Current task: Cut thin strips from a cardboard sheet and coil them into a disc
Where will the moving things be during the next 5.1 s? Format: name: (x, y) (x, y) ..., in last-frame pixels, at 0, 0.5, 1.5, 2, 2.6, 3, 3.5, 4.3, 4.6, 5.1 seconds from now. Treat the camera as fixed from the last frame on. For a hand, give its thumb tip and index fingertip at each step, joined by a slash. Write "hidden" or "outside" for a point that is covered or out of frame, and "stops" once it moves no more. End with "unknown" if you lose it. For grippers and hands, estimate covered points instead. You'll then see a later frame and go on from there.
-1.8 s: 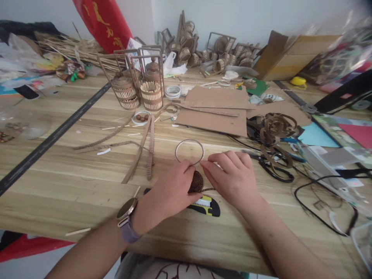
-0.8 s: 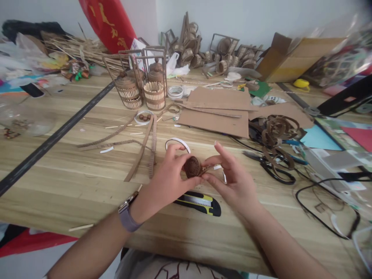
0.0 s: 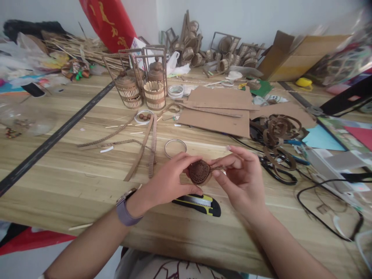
small white piece of tape with backing: (229, 148) (233, 152) (232, 168) (234, 156) (219, 172) (214, 171) (211, 169) (214, 169) (215, 170) (211, 169)
left hand: (207, 195)/(205, 160) (209, 189)/(210, 162) (214, 190)/(208, 164) (206, 182)/(206, 160) (211, 185)/(212, 161) stops
right hand: (213, 171)/(228, 149) (215, 172)/(233, 155) (211, 182)/(227, 176) (227, 175)/(238, 158) (222, 170)/(220, 175) (216, 168)/(214, 174) (214, 168)/(213, 170) (215, 167)/(213, 171) (216, 168)/(214, 171) (213, 169)/(213, 171)

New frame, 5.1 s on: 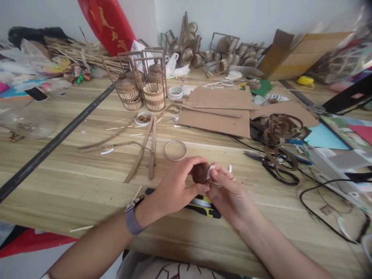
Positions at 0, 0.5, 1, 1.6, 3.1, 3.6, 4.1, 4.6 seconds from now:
small white piece of tape with backing: (210, 170) (208, 170) (208, 172) (207, 174) (202, 166) stops
left hand: (211, 187)/(208, 163) (209, 187)/(208, 163) (210, 188)/(209, 165) (208, 189)/(204, 159) (196, 176)/(202, 161) stops
right hand: (211, 170)/(212, 172) (208, 173)/(210, 170) (205, 178)/(214, 159) (204, 181)/(203, 171) (208, 172)/(203, 175) stops

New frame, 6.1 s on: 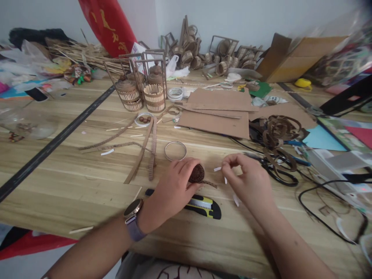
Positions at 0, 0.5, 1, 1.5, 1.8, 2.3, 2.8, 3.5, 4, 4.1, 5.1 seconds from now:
coiled brown cardboard disc: (196, 174) (194, 172) (194, 171) (196, 173) (198, 175) (201, 180) (202, 180) (165, 156) (191, 184) (199, 215) (196, 177)
small white piece of tape with backing: (224, 164) (213, 155) stops
thin corrugated cardboard strip: (126, 143) (126, 143) (126, 143) (126, 143) (126, 143) (126, 143) (126, 143) (124, 144) (190, 138) (229, 181) (276, 184)
left hand: (198, 181)/(202, 165) (200, 184)/(200, 163) (201, 182)/(198, 160) (201, 183)/(202, 163) (202, 184)/(205, 166) (201, 186)/(212, 170) (207, 190)/(213, 171) (170, 160)/(164, 153) (202, 199)/(199, 163) (213, 261)/(218, 192) (196, 175)/(207, 173)
right hand: (224, 164)/(223, 168) (229, 157)/(226, 158) (220, 175)/(220, 175) (213, 177)/(213, 181) (213, 177)/(212, 182) (208, 179)/(217, 183) (207, 177)/(224, 180) (203, 180)/(208, 184) (213, 172)/(213, 165) (216, 178)/(223, 164) (213, 179)/(210, 171)

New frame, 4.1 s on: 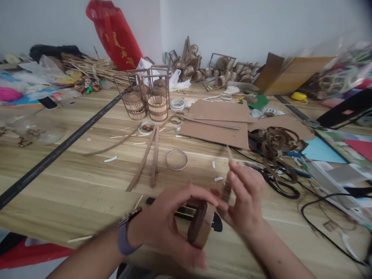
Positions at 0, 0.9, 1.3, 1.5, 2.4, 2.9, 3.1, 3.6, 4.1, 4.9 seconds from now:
coiled brown cardboard disc: (200, 224) (197, 186) (196, 191) (196, 192) (192, 192) (194, 192) (194, 190) (195, 187) (195, 183) (200, 188)
thin corrugated cardboard strip: (226, 190) (268, 193) (258, 195) (259, 195) (260, 202) (230, 202) (226, 202) (264, 214) (258, 199) (209, 185)
left hand: (213, 271)/(218, 201) (197, 184)/(208, 182) (202, 187)/(206, 193) (203, 188)/(205, 193) (206, 192)/(205, 193) (197, 189)/(197, 187) (198, 188)/(194, 184) (201, 185)/(199, 177) (205, 190)/(199, 173) (202, 186)/(205, 176)
right hand: (216, 188)/(223, 174) (213, 189)/(210, 180) (207, 191)/(203, 185) (208, 192)/(202, 188) (204, 196)/(199, 196) (200, 195)/(201, 192) (201, 195)/(199, 193) (207, 193)/(202, 189) (211, 192)/(204, 186) (217, 193)/(207, 183)

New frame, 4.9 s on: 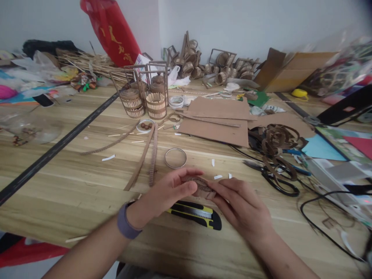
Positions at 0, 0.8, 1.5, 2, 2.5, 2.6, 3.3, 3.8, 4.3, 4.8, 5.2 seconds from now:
coiled brown cardboard disc: (199, 187) (194, 195) (192, 190) (191, 183) (192, 194) (193, 187) (195, 191) (188, 180) (191, 183) (183, 173) (166, 158)
thin corrugated cardboard strip: (208, 186) (214, 179) (214, 178) (216, 177) (213, 181) (216, 177) (213, 177) (220, 172) (218, 170) (213, 157) (182, 135)
left hand: (201, 185)/(204, 174) (206, 215)/(210, 176) (210, 209)/(204, 171) (209, 198)/(200, 168) (206, 217)/(206, 172) (208, 205)/(201, 168) (206, 210)/(205, 177) (198, 192)/(195, 171) (203, 201)/(201, 170) (195, 185)/(192, 166) (178, 161)/(178, 151)
right hand: (216, 192)/(206, 182) (212, 196)/(201, 200) (207, 192)/(197, 190) (211, 193)/(201, 189) (209, 195)/(200, 195) (210, 193)/(200, 189) (209, 198)/(200, 194) (209, 192)/(204, 187) (200, 191)/(205, 193) (205, 183)/(204, 185) (191, 177)/(187, 172)

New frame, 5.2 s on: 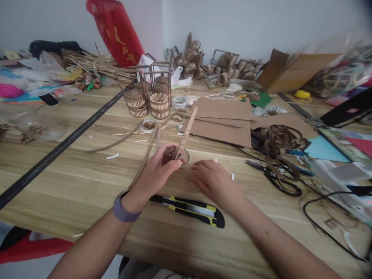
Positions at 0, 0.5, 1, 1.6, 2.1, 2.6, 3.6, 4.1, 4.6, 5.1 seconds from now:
coiled brown cardboard disc: (171, 157) (175, 160) (190, 213) (187, 209) (188, 216) (191, 211) (192, 203) (194, 197) (197, 201) (203, 201)
thin roll of white double-sided tape: (180, 157) (184, 158) (210, 188) (213, 186) (216, 189) (210, 186) (203, 174) (195, 165) (197, 169) (198, 169)
thin corrugated cardboard strip: (187, 134) (199, 137) (245, 255) (243, 245) (225, 260) (244, 247) (241, 221) (238, 217) (244, 221) (257, 212)
left hand: (183, 160)/(182, 150) (186, 172)/(188, 153) (196, 250)/(212, 220) (186, 248)/(206, 215) (187, 259)/(208, 221) (192, 252)/(208, 217) (195, 229)/(206, 200) (199, 215)/(203, 189) (202, 220)/(205, 194) (210, 226)/(213, 192)
right hand: (195, 176)/(190, 171) (192, 168)/(190, 170) (221, 181)/(216, 183) (224, 186)/(216, 186) (227, 190)/(220, 184) (217, 194)/(211, 188) (220, 177)/(217, 176) (226, 180)/(222, 176) (214, 179)/(208, 180) (217, 172)/(215, 175)

